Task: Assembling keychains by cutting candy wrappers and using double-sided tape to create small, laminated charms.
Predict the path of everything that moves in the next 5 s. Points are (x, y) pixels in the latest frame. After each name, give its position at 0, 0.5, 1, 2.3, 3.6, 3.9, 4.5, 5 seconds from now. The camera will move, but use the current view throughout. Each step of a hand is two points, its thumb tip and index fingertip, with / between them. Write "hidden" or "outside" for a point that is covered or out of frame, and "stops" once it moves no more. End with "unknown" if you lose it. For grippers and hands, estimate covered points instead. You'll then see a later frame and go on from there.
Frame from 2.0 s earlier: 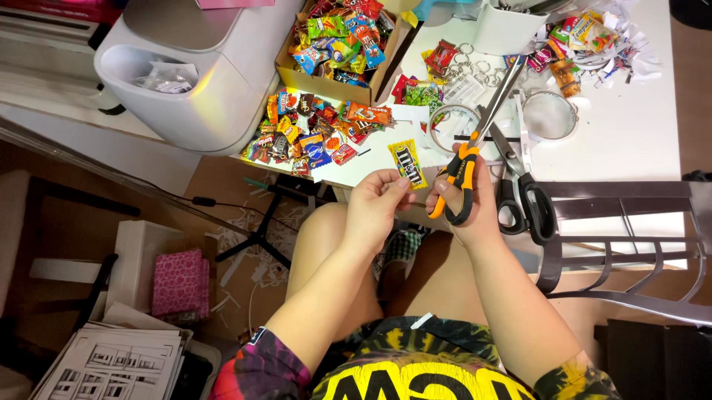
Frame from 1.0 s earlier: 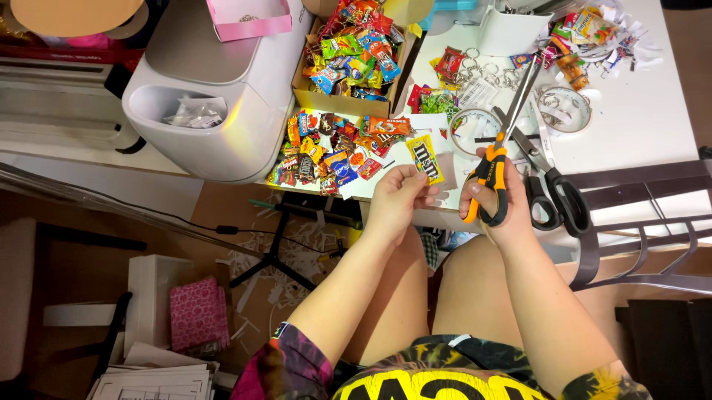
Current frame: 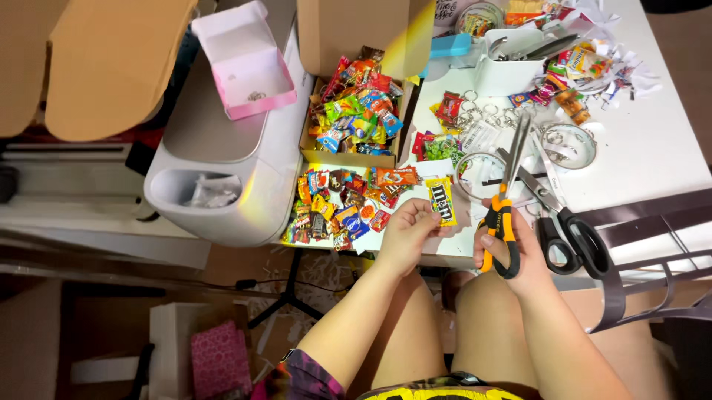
orange and black scissors: (502, 198) (488, 196) (494, 207) (499, 203) (467, 278) (471, 277) (472, 282) (468, 283)
yellow M&M's wrapper: (442, 201) (429, 186) (428, 194) (434, 201) (449, 241) (450, 242) (456, 251) (455, 254)
left hand: (438, 214)/(435, 213) (425, 199)/(426, 199) (426, 199)/(427, 201) (430, 212)/(427, 214) (446, 246)/(438, 248) (449, 248)/(443, 255) (451, 258)/(445, 262) (450, 264)/(444, 267)
right hand: (483, 236)/(483, 204) (463, 235)/(466, 207) (470, 237)/(474, 211) (481, 241)/(477, 212) (469, 321)/(447, 274) (473, 322)/(452, 273) (468, 321)/(457, 269) (458, 318)/(452, 276)

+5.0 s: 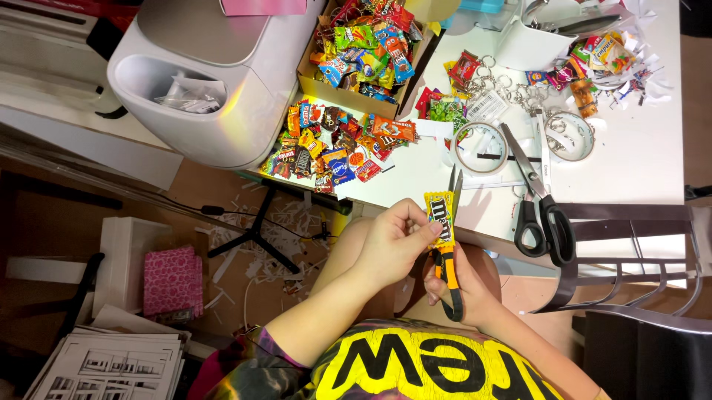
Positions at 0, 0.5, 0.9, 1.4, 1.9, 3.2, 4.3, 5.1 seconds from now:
orange and black scissors: (448, 249) (494, 196) (500, 163) (491, 155) (499, 153) stops
yellow M&M's wrapper: (441, 218) (419, 211) (408, 204) (398, 199) (378, 203) (399, 180) (389, 183) hidden
stack of candy wrappers: (393, 130) (393, 130) (393, 130) (393, 130) (381, 126) (422, 202) (428, 201) (413, 196)
left hand: (434, 227)/(427, 230) (415, 223)/(408, 222) (400, 212)/(398, 214) (398, 209)/(389, 207) (390, 206)/(390, 194) (414, 213)/(417, 185) (414, 203)/(409, 185) (409, 198)/(410, 180)
right hand: (431, 281)/(432, 240) (484, 246)/(496, 191) (493, 203)/(506, 177) (486, 186)/(501, 194) (395, 140)/(392, 124) (424, 212)/(438, 190) (461, 195)/(466, 177) (420, 205)/(430, 180)

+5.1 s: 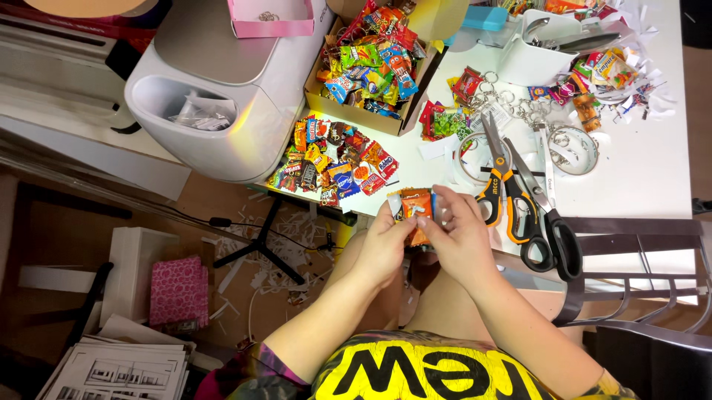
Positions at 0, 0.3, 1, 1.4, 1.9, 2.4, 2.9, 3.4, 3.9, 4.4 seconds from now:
orange and black scissors: (503, 173) (503, 173) (503, 173) (503, 173) (503, 173) (503, 173) (503, 173) (503, 173) (503, 173) (502, 151)
stack of candy wrappers: (416, 211) (414, 218) (417, 229) (420, 221) (419, 211) (415, 204) (411, 181) (403, 137) (394, 145) (394, 145)
left hand: (413, 213)/(413, 196) (411, 221)/(411, 201) (422, 236)/(435, 211) (413, 222)/(428, 207) (413, 222)/(421, 204) (410, 208)/(414, 198) (397, 186)/(405, 172) (412, 203)/(408, 178) (428, 234)/(428, 198) (434, 246)/(447, 227)
right hand: (423, 220)/(433, 196) (403, 245)/(419, 190) (407, 260)/(420, 196) (412, 255)/(431, 187) (436, 243)/(447, 194) (427, 219)/(429, 199) (415, 195)/(423, 177) (416, 149)/(420, 130) (414, 168)/(419, 141) (475, 183)/(473, 168)

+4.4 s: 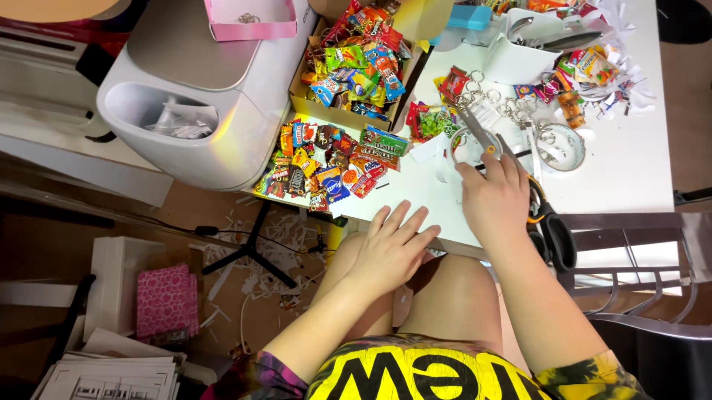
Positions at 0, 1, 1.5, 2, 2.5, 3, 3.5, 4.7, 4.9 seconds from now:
orange and black scissors: (491, 149) (487, 163) (512, 171) (479, 189) (529, 158) (528, 152) (550, 167) stops
roll of double-sided tape: (471, 150) (471, 150) (471, 150) (471, 150) (479, 181) (483, 196) (494, 160) stops
colorful white-backed wrapper: (429, 149) (429, 149) (427, 160) (430, 162) (432, 165) (430, 164) (434, 176) hidden hidden
left hand: (426, 247)/(438, 228) (458, 207)/(448, 205) (467, 223)/(469, 181) (466, 224)/(459, 176) (454, 203)/(459, 193) (454, 215)/(457, 178) (448, 202)/(439, 172) (443, 208)/(440, 199) (437, 244)/(439, 208)
right hand: (464, 181)/(462, 166) (484, 181)/(489, 155) (506, 184)/(516, 160) (483, 196)/(489, 192) (516, 163)/(512, 143) (521, 158)/(531, 135) (486, 188)/(486, 179) (482, 169)/(480, 157) (458, 179)/(454, 169)

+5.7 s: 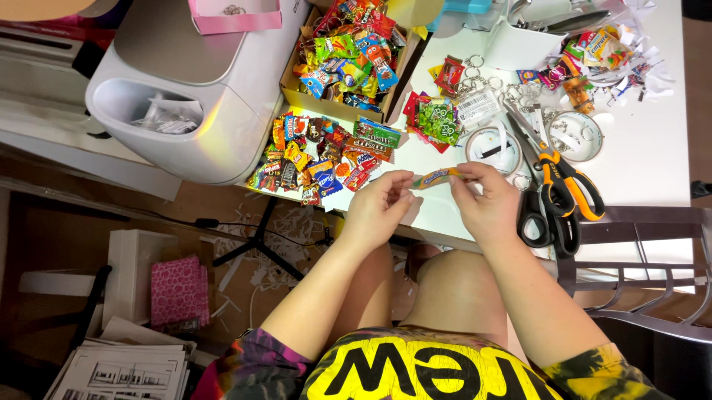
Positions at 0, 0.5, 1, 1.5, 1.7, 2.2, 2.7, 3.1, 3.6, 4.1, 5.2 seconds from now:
colorful white-backed wrapper: (435, 178) (423, 190) (429, 185) (423, 179) (422, 179) (419, 180) (418, 183) (420, 181) (432, 133) stops
green candy wrapper: (438, 122) (438, 122) (438, 122) (438, 122) (438, 122) (438, 122) (438, 122) (438, 122) (438, 122) (438, 122) (418, 130)
left hand: (411, 199)/(413, 177) (411, 198)/(413, 183) (430, 219)/(432, 198) (430, 220)/(428, 199) (428, 217)/(423, 194) (422, 221)/(423, 191) (422, 228)/(423, 209) (427, 229)/(420, 195) (426, 228)/(415, 195) stops
right hand: (452, 179)/(457, 166) (423, 204)/(423, 194) (436, 187)/(432, 182) (442, 185)/(429, 177) (440, 191)/(426, 184) (425, 194)/(421, 185) (431, 194)/(421, 183) (437, 171)/(435, 164) (450, 140)/(447, 129) (449, 119)/(445, 117) (423, 141)/(429, 125)

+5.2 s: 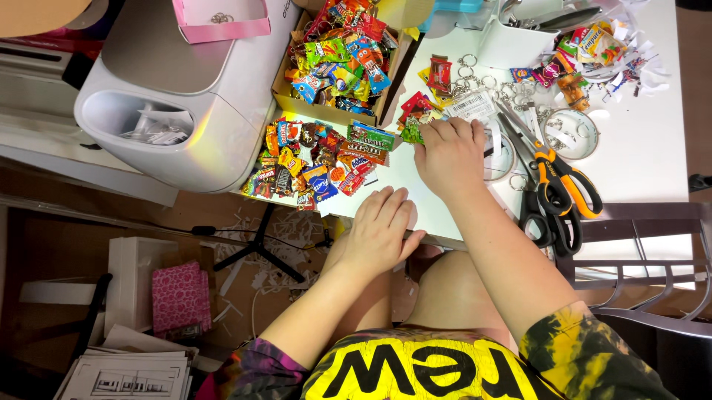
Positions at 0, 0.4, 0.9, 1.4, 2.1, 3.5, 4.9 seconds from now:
green candy wrapper: (414, 132) (416, 134) (414, 131) (416, 133) hidden (415, 190) (415, 190)
white paper cutout: hidden hidden hidden hidden (455, 107) (430, 133) (409, 212)
left hand: (425, 231)/(411, 201) (425, 230)/(411, 201) (424, 230)/(411, 202) (423, 231)/(419, 206) (424, 231)/(413, 205) (408, 218)/(408, 204) (399, 213)/(399, 201)
right hand: (420, 143)/(425, 126) (430, 141)/(429, 137) (416, 145)/(420, 138) (415, 144)/(426, 130) (453, 129)/(452, 124) (455, 143)/(449, 132) (429, 214)/(430, 196)

